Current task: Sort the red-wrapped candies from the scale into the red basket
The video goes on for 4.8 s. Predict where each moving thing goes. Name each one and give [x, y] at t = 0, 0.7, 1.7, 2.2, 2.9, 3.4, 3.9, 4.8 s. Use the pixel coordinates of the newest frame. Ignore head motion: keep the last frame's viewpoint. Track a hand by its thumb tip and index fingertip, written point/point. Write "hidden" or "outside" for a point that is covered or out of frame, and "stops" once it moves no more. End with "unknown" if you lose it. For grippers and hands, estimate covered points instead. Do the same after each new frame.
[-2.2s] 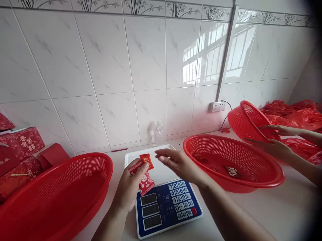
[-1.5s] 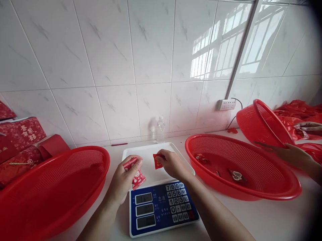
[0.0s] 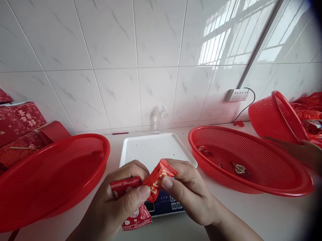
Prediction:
orange-red candy with gold lettering: [158, 179] [155, 173] [161, 150] stops
pink-red packet with white pattern: [135, 214] [133, 206] [141, 170] [151, 149] [150, 155] hidden hidden [147, 153]
small dark red candy: hidden hidden hidden hidden hidden [143, 154] [146, 156] [160, 156]
orange-red candy with gold lettering: hidden hidden hidden [132, 165] [132, 165] [134, 166] [139, 171] [132, 167]
left hand: [148, 184]/[148, 197] [141, 175]/[138, 188] [141, 149]/[140, 155] [129, 142]/[138, 153] [135, 144]/[137, 149] [137, 146]/[139, 143] [142, 148]/[145, 140] [137, 155]/[132, 149]
right hand: [160, 178]/[163, 199] [160, 171]/[154, 190] [141, 167]/[147, 167] [149, 152]/[149, 155] [157, 158]/[151, 159] [148, 154]/[147, 154] [146, 157]/[148, 157] [162, 154]/[160, 154]

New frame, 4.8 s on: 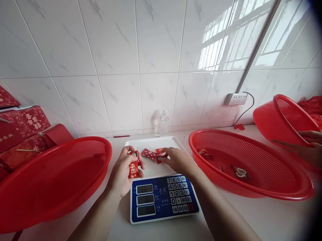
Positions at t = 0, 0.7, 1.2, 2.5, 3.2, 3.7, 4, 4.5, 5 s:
small dark red candy: [160, 159] hidden hidden hidden hidden hidden hidden [169, 162] [169, 162]
orange-red candy with gold lettering: [133, 169] [149, 156] [141, 164] [159, 161] stops
small shiny red candy: [134, 154] [148, 155] [156, 156] [166, 155] hidden hidden hidden [156, 151] [156, 151]
dark red packet with flower emblems: hidden hidden hidden hidden hidden [82, 152] [136, 150] [179, 132] [174, 133]
red packet with cream label: hidden hidden hidden hidden hidden hidden [124, 155] [140, 148] [151, 158]
left hand: [138, 157]/[134, 151] [155, 163]/[143, 143] [145, 171]/[137, 139] [97, 176]/[98, 160] [96, 158]/[94, 158] [81, 148]/[83, 146] [120, 150]/[121, 147] [145, 155]/[144, 144] [154, 161]/[156, 162]
right hand: [163, 157]/[161, 157] [160, 158]/[159, 161] [154, 159]/[150, 157] [159, 154]/[156, 152] [161, 153]/[158, 150] [160, 153]/[157, 151] [142, 175]/[142, 145] [183, 131]/[178, 124] [179, 134]/[174, 128]

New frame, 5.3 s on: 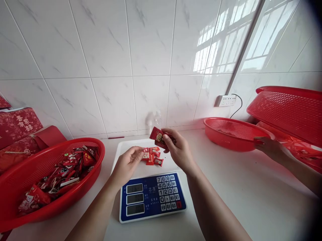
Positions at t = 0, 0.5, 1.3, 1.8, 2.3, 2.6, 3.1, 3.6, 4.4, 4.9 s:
small dark red candy: [158, 162] [158, 162] [158, 162] [158, 162] [158, 162] [159, 161] [163, 148] [238, 172] stops
dark red packet with flower emblems: [159, 137] [145, 152] [123, 142] [138, 148] [100, 146] [62, 150] [77, 149] [89, 149] [98, 149] [104, 148]
red packet with cream label: [145, 154] [143, 155] [138, 157] stops
left hand: [143, 153]/[145, 150] [144, 154]/[144, 146] [117, 141]/[113, 138] [136, 150]/[137, 142] [101, 136]/[106, 135] [62, 140]/[68, 137] [75, 139]/[81, 138] [88, 139]/[94, 137] [98, 139]/[103, 138] [105, 139]/[110, 138]
right hand: [163, 135]/[159, 132] [150, 142]/[151, 146] [157, 144]/[154, 142] [141, 151]/[145, 155] [157, 152]/[156, 152] [160, 160]/[158, 157] [166, 149]/[161, 149] [160, 150]/[157, 145] [167, 146]/[163, 139] [158, 154]/[154, 154]

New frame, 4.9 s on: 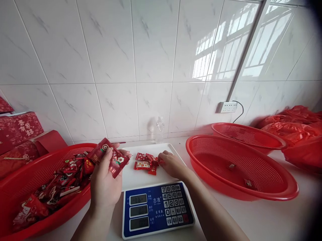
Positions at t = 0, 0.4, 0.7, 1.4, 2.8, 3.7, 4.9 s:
orange-red candy with gold lettering: [157, 160] [192, 145] [207, 163] stops
orange-red candy with gold lettering: [152, 170] [152, 170] [152, 170] [152, 170] [162, 157] hidden hidden
small shiny red candy: [150, 159] [150, 159] [150, 159] [196, 144] hidden hidden hidden
red packet with cream label: [142, 165] [142, 165] [142, 165] [142, 165] [142, 165] [141, 168] [217, 177]
right hand: [162, 161]/[157, 162] [191, 145]/[186, 141] [158, 159]/[155, 151] [191, 142]/[189, 139] [167, 157]/[160, 156] [149, 172]/[146, 168] [154, 161]/[151, 153]

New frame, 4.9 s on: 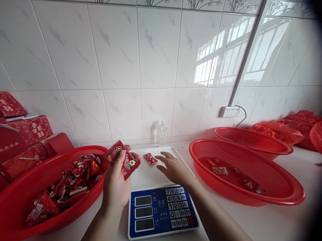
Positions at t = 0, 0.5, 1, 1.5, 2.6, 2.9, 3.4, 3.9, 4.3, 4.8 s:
pink-red packet with white pattern: [150, 159] [147, 162] [197, 150] hidden hidden hidden hidden hidden hidden hidden
dark red packet with flower emblems: [122, 159] [118, 160] [120, 160] [121, 162] [176, 152] [180, 151] [177, 153] [174, 154] [177, 153] [175, 156]
large bright red packet: hidden hidden hidden hidden hidden hidden hidden hidden [85, 181] [60, 162]
left hand: [124, 150]/[129, 148] [120, 150]/[125, 149] [123, 151]/[127, 150] [124, 151]/[128, 149] [128, 167]/[131, 162] [92, 187]/[95, 175] [92, 193]/[103, 173] [102, 177]/[99, 169] [90, 188]/[91, 181] [67, 149]/[65, 149]
right hand: [159, 163]/[155, 155] [153, 166]/[151, 170] [200, 153]/[198, 156] [195, 159]/[190, 156] [176, 138]/[176, 142] [180, 137]/[180, 139] [175, 139]/[174, 141] [172, 139]/[170, 143] [176, 138]/[173, 143] [174, 141]/[169, 144]

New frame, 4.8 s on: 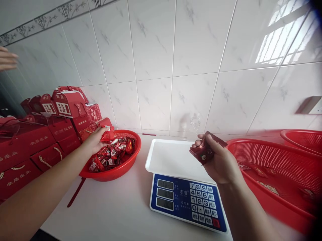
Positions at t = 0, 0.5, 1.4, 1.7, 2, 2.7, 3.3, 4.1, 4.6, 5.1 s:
dark red packet with flower emblems: [206, 149] [184, 157] [194, 150] [183, 155] [188, 154] [189, 156] [194, 151] [190, 156] [194, 153] [192, 153]
large bright red packet: [107, 136] [166, 149] [160, 147] [165, 149] [170, 149] [187, 156] stops
red packet with white label: [107, 129] [160, 139] [153, 137] [158, 139] [160, 140] [161, 141] [174, 158] [177, 162] stops
left hand: [111, 127]/[110, 128] [166, 144]/[167, 140] [158, 140]/[160, 136] [164, 142]/[169, 140] [165, 142]/[168, 139] [163, 142]/[163, 140] [178, 159]/[180, 157] [172, 161]/[178, 153] [121, 159]/[119, 145] [115, 148]/[114, 142]
right hand: [207, 133]/[201, 137] [172, 150]/[178, 154] [187, 149]/[183, 145] [173, 150]/[174, 149] [177, 150]/[179, 149] [186, 156]/[182, 158] [189, 149]/[186, 150] [186, 154]/[182, 155] [189, 151]/[185, 152] [189, 152]/[184, 152]

